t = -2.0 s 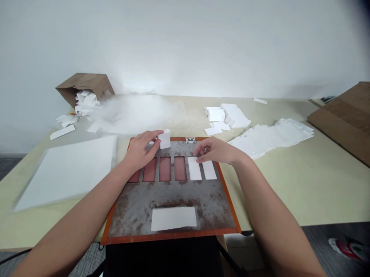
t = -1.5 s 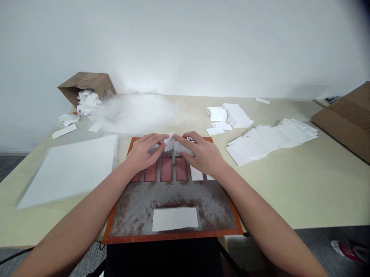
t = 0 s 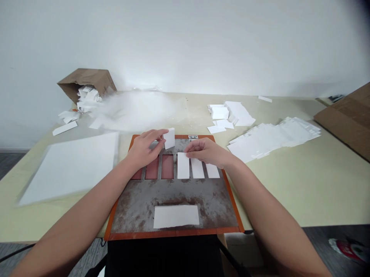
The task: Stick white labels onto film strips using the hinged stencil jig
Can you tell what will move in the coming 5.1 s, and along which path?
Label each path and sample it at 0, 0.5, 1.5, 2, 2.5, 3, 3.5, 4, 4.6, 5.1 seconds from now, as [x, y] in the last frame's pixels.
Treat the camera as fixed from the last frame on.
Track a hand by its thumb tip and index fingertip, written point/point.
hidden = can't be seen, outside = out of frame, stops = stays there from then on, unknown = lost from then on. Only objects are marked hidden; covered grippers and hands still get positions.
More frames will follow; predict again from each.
white rectangular label: hidden hidden hidden hidden hidden [176, 145] [169, 157] [167, 166] stops
right hand: [185, 156]/[186, 156] [186, 152]/[186, 151] [196, 169]/[198, 162] [197, 171]/[198, 163] [186, 148]/[181, 135] [183, 143]/[176, 135] [177, 150]/[180, 150] [169, 155]/[171, 155] stops

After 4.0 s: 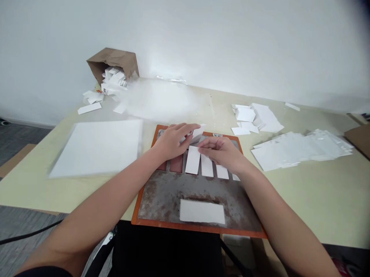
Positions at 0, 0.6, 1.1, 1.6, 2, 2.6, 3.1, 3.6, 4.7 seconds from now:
small stack of white labels: [197, 135] [198, 133] [198, 132] [198, 133] [198, 133] [197, 135] [198, 135] [196, 137] [177, 122]
white rectangular label: hidden hidden hidden hidden hidden hidden hidden [202, 139] [177, 159]
left hand: [189, 135]/[199, 129] [190, 135]/[199, 128] [190, 135]/[199, 128] [190, 136]/[199, 128] [190, 135]/[199, 128] [190, 135]/[200, 128] [190, 135]/[199, 129] [190, 133]/[199, 128] [170, 121]/[173, 115]
right hand: [198, 149]/[198, 150] [197, 150]/[197, 151] [197, 150]/[196, 152] [197, 150]/[197, 152] [197, 150]/[196, 152] [205, 142]/[204, 136] [211, 137]/[206, 126] [211, 136]/[208, 136] [180, 148]/[184, 149]

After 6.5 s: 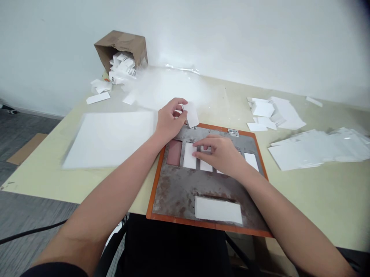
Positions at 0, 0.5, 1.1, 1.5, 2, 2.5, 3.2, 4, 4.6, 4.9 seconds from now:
small stack of white labels: [191, 115] [191, 115] [192, 115] [191, 115] [192, 115] [191, 115] [191, 115] [199, 121] [199, 122] [197, 118]
left hand: [184, 114]/[187, 107] [184, 114]/[187, 107] [184, 113]/[187, 106] [184, 113]/[187, 106] [184, 114]/[187, 106] [184, 114]/[187, 106] [184, 114]/[187, 106] [195, 125]/[203, 115] [196, 119]/[201, 117] [191, 116]/[196, 111]
right hand: [194, 153]/[193, 149] [207, 163]/[207, 151] [206, 163]/[206, 152] [206, 164]/[206, 152] [205, 163]/[206, 152] [196, 157]/[195, 148] [189, 161]/[190, 149] [211, 126]/[207, 115] [211, 124]/[209, 118] [214, 123]/[214, 122]

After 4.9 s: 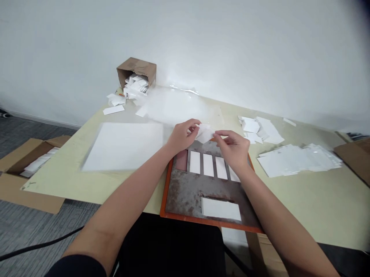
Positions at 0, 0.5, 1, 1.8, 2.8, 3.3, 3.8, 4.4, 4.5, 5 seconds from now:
small stack of white labels: [202, 131] [192, 121] [191, 119] [191, 119] [191, 120] [191, 120] [191, 120] [205, 132] [212, 135] hidden
white rectangular label: [207, 136] [184, 158] stops
left hand: [197, 129]/[201, 126] [185, 118]/[186, 116] [184, 118]/[184, 116] [184, 119]/[184, 116] [184, 119]/[185, 116] [184, 119]/[185, 116] [184, 119]/[185, 116] [201, 128]/[200, 124] [206, 132]/[206, 125] [198, 129]/[198, 122]
right hand: [216, 135]/[216, 134] [186, 148]/[186, 149] [186, 148]/[185, 149] [186, 149]/[186, 149] [186, 149]/[186, 149] [187, 149]/[186, 150] [186, 153]/[186, 151] [207, 133]/[209, 137] [217, 134]/[221, 140] [251, 164]/[245, 155]

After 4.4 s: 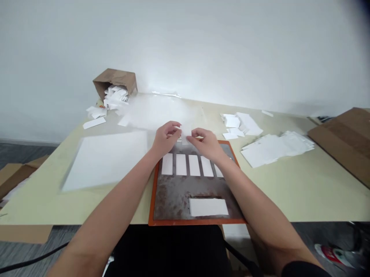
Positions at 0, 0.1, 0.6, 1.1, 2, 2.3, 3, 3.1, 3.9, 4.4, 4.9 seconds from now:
small stack of white labels: [186, 135] [193, 137] hidden hidden hidden hidden hidden hidden hidden hidden hidden
gray hinged metal stencil plate: [202, 182] [202, 182] [202, 182] [201, 181] [214, 133] [207, 124] [198, 112] stops
stack of long white strips: [209, 207] [209, 207] [209, 207] [207, 205] [235, 121] hidden hidden hidden hidden hidden hidden
left hand: [181, 132]/[181, 128] [186, 135]/[186, 128] [179, 133]/[179, 127] [169, 128]/[169, 124] [154, 117]/[165, 124] [162, 121]/[168, 123] [166, 129]/[166, 120] [166, 130]/[167, 121] [161, 138]/[171, 137] [167, 180]/[172, 144] [168, 187]/[172, 142]
right hand: [187, 136]/[191, 139] [197, 136]/[202, 141] [231, 159]/[226, 152] [212, 212]/[209, 197] [245, 119]/[241, 133] unknown

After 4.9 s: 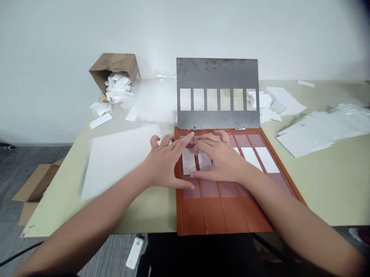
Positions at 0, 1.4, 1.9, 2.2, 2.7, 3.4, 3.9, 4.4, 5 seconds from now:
translucent film strip: [190, 169] [190, 170] [190, 169] [190, 169] [190, 168] [190, 161] stops
left hand: [193, 189]/[191, 134] [192, 196]/[193, 135] [193, 196]/[194, 135] [193, 195]/[194, 134] [193, 189]/[192, 133] [192, 171]/[190, 136] [192, 173]/[192, 137] [189, 172]/[192, 135] [183, 167]/[194, 134]
right hand: [191, 175]/[196, 158] [191, 174]/[191, 158] [191, 173]/[191, 159] [191, 173]/[192, 159] [194, 163]/[191, 161] [192, 169]/[191, 162] [191, 165]/[192, 161] [192, 155]/[194, 159] [195, 152]/[195, 161]

